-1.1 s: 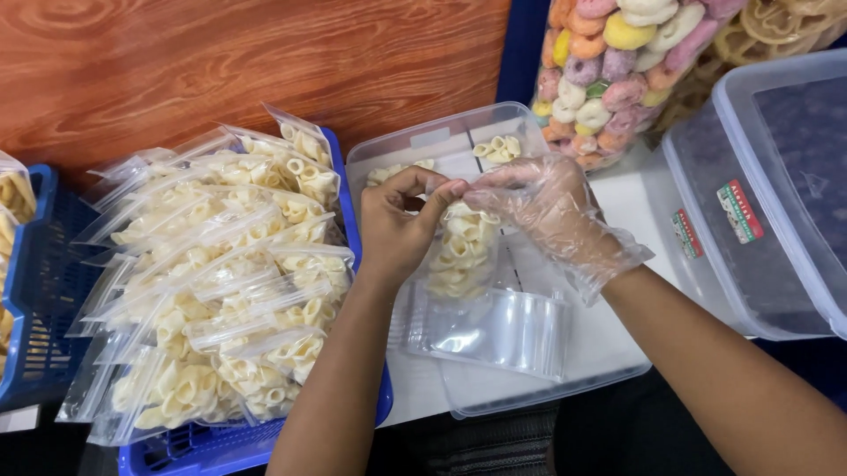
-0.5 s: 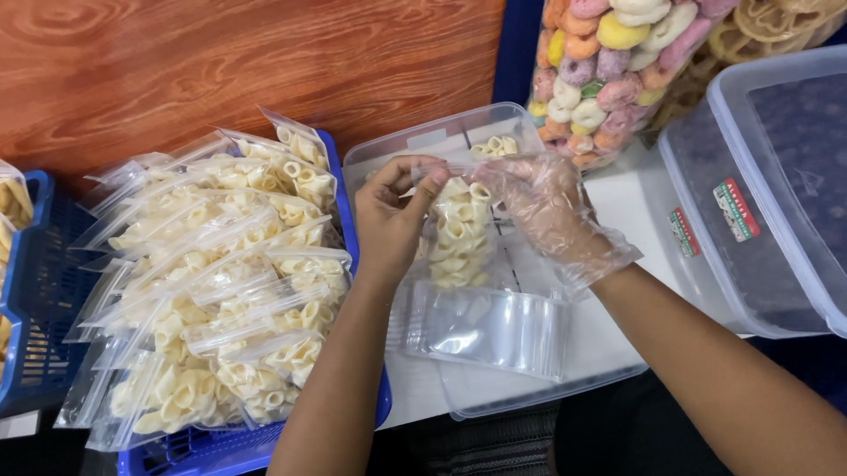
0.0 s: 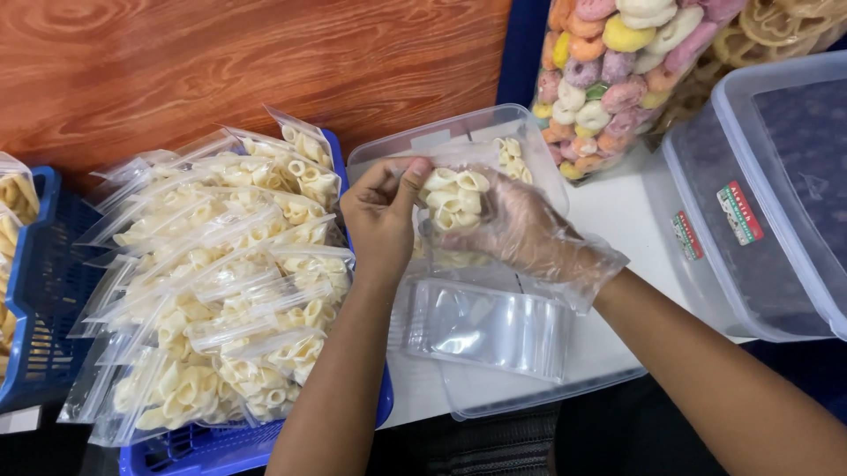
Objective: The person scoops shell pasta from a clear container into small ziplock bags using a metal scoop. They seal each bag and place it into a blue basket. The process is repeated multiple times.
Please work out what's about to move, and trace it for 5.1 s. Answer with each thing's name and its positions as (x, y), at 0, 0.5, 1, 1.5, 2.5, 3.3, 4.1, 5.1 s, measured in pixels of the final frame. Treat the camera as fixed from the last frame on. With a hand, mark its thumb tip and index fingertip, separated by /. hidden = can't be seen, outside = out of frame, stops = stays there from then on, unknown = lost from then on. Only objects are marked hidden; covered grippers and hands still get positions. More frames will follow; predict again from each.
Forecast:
small ziplock bag of shell pasta: (457, 202) (454, 197) (449, 195) (431, 181) (453, 233) (454, 232) (474, 233) (486, 233)
left hand: (427, 159)/(431, 161) (435, 173)/(428, 175) (440, 176)/(429, 179) (432, 179)/(412, 166) (464, 177)/(460, 179) (443, 172)/(458, 182) (456, 181)/(454, 180) (470, 179)/(465, 185)
right hand: (433, 243)/(451, 191) (424, 242)/(449, 197) (421, 253)/(438, 200) (451, 233)/(456, 200) (465, 183)/(477, 169) (464, 192)/(470, 181) (468, 174)/(473, 172) (470, 165)/(475, 159)

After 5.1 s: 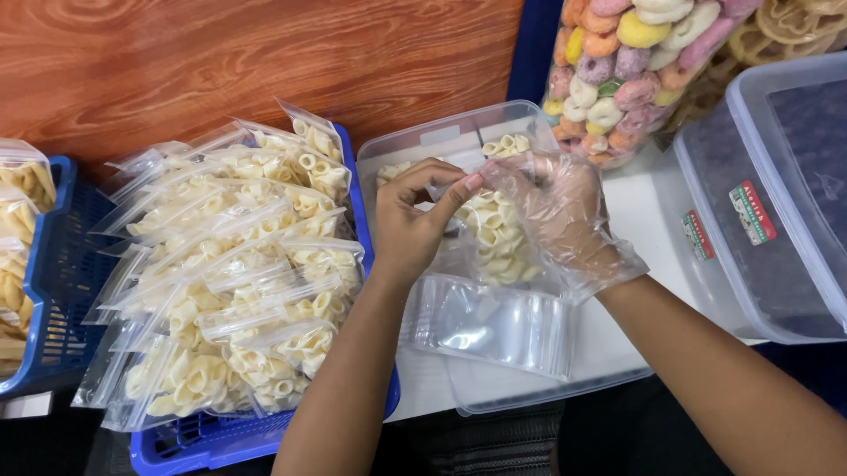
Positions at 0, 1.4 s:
small ziplock bag of shell pasta: (498, 229) (462, 177)
left hand: (483, 175)/(478, 181) (480, 194)/(444, 151)
right hand: (483, 161)/(487, 156) (430, 253)/(458, 183)

